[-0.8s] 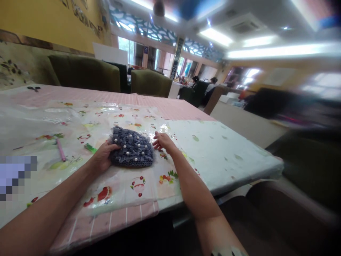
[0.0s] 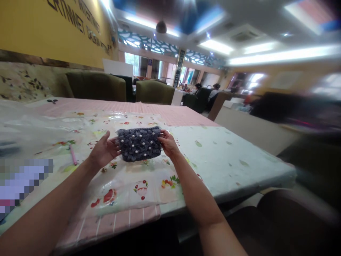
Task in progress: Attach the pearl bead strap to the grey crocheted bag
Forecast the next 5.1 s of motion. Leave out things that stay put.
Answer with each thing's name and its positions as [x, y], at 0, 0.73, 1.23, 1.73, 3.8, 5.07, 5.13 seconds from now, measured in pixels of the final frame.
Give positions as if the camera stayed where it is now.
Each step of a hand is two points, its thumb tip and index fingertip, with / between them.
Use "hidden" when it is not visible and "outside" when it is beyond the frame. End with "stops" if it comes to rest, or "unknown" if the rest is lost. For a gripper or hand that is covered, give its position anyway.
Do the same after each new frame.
grey crocheted bag with pearl strap: [139, 144] [143, 143] [140, 145] [134, 124] [139, 154] [142, 146] [142, 145]
left hand: [113, 133]/[121, 138] [137, 104]/[139, 99] [140, 108]/[146, 102] [140, 97]/[141, 93] [152, 117]/[150, 119] [150, 118]/[147, 120] [150, 119]/[146, 120]
right hand: [157, 139]/[159, 132] [161, 139]/[160, 131] [158, 140]/[157, 133] [161, 133]/[165, 137] [135, 141]/[132, 143] [161, 136]/[156, 144] [161, 136]/[157, 145]

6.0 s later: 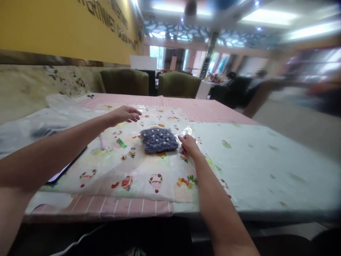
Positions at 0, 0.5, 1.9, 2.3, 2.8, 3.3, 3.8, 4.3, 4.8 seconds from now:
small gold metal clasp: [124, 157] [124, 157] hidden hidden hidden hidden [131, 139] [133, 145] [135, 146]
left hand: [141, 118]/[142, 116] [120, 152]/[121, 149] [130, 141]/[130, 144] [124, 142]/[124, 148] [123, 140]/[126, 150] [123, 140]/[126, 151] [122, 138]/[122, 140] [129, 146]/[126, 143] [129, 147]/[129, 143]
right hand: [179, 136]/[180, 140] [191, 131]/[188, 139] [139, 150]/[143, 153] [93, 128]/[95, 129] [86, 135]/[88, 136] unknown

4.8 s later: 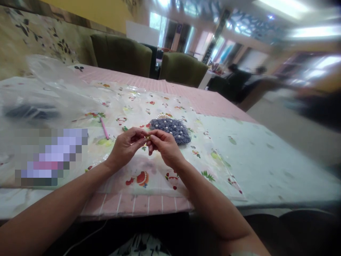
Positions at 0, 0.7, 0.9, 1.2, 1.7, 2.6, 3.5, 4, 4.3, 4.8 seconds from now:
small gold metal clasp: [148, 137] [148, 138] [148, 138] [147, 137] [148, 138] [147, 140] [144, 145] stops
left hand: [147, 140]/[146, 136] [148, 141]/[147, 136] [149, 141]/[147, 136] [148, 139]/[146, 135] [149, 141]/[145, 138] [147, 140]/[145, 138] [146, 145]/[139, 139] [145, 147]/[138, 141] [145, 149]/[138, 142] [145, 144]/[144, 142]
right hand: [149, 136]/[146, 136] [148, 138]/[148, 138] [148, 139]/[149, 139] [148, 138]/[148, 138] [148, 139]/[151, 141] [145, 140]/[148, 141] [146, 145]/[145, 146] [145, 146]/[144, 147] [144, 148]/[144, 148] [145, 147]/[144, 145]

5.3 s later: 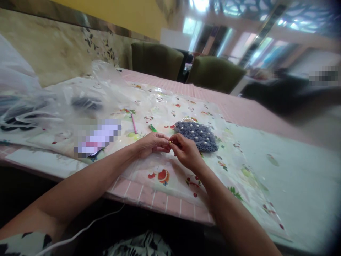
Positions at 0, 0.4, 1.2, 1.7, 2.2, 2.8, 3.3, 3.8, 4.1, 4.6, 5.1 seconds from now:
small gold metal clasp: [170, 142] [169, 143] [167, 144] [173, 136] [174, 138] [172, 138] hidden hidden hidden [175, 139] [176, 138]
left hand: [171, 144]/[170, 143] [170, 145]/[168, 143] [168, 147]/[168, 144] [176, 139]/[171, 136] [174, 141]/[173, 137] [172, 142]/[170, 141] [171, 144]/[170, 141] [171, 143]/[171, 143] [171, 142]/[171, 142] [174, 141]/[174, 138] [174, 141]/[176, 139]
right hand: [171, 145]/[170, 144] [171, 146]/[170, 146] [169, 147]/[169, 147] [175, 136]/[175, 138] [177, 136]/[176, 141] [174, 137]/[174, 147] [171, 138]/[173, 149] [172, 137]/[173, 149] [173, 136]/[175, 149] [180, 133]/[176, 147] [181, 133]/[180, 149]

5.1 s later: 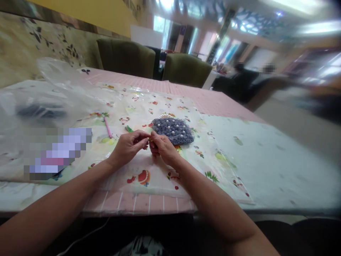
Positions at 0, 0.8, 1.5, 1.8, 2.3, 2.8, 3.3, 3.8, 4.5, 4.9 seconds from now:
small gold metal clasp: [150, 137] [150, 139] hidden hidden hidden hidden hidden [152, 138] [151, 139] [145, 144]
left hand: [148, 140]/[150, 138] [150, 141]/[148, 140] [147, 144]/[146, 143] [146, 144]/[146, 142] [148, 142]/[144, 143] [150, 141]/[148, 141] [150, 141]/[148, 144] [151, 139]/[151, 135] [149, 138]/[150, 140] [146, 138]/[146, 141]
right hand: [152, 131]/[156, 147] [151, 130]/[155, 148] [147, 134]/[149, 152] [146, 136]/[147, 152] [147, 135]/[147, 151] [148, 136]/[148, 148] [148, 137]/[148, 149] [155, 129]/[156, 146] [151, 129]/[155, 147] [146, 136]/[150, 150]

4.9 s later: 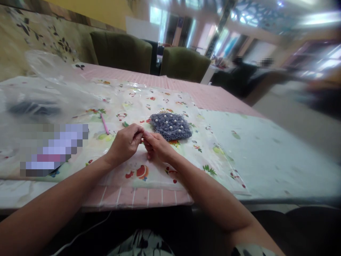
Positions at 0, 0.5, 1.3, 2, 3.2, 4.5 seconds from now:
small gold metal clasp: [142, 139] [143, 132] [145, 132] stops
left hand: [143, 133]/[144, 136] [143, 130]/[141, 131] [145, 131]/[142, 129] [147, 133]/[146, 129] [148, 136]/[151, 132] [147, 134]/[148, 131]
right hand: [143, 131]/[148, 145] [145, 131]/[146, 140] [145, 133]/[147, 135] [146, 132]/[147, 134] [148, 137]/[150, 138] [147, 136]/[150, 137]

